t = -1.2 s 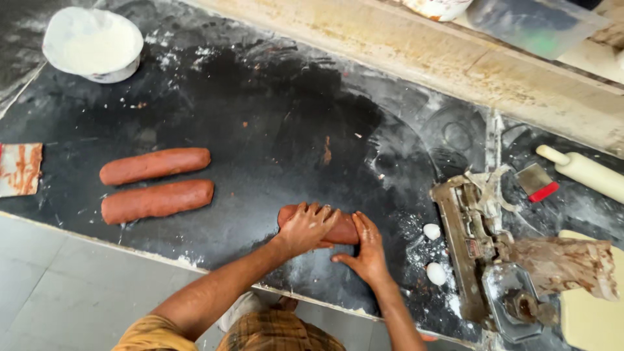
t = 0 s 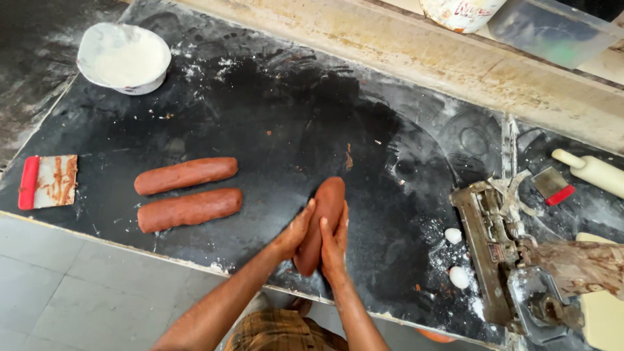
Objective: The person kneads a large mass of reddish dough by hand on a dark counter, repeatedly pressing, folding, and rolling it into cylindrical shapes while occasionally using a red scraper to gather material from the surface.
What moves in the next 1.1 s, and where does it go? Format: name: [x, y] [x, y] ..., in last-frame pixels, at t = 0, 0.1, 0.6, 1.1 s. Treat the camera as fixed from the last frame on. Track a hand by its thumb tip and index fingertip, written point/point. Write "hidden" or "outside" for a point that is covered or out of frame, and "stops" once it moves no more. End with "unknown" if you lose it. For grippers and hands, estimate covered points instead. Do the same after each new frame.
reddish dough log: [321, 225] [326, 230] [390, 248] [390, 247]
left hand: [310, 203]/[326, 209] [318, 208]/[333, 213] [389, 240]/[379, 218] [385, 266]/[380, 233]
right hand: [325, 219]/[344, 202] [330, 227]/[353, 211] [396, 240]/[415, 232] [380, 281]/[412, 245]

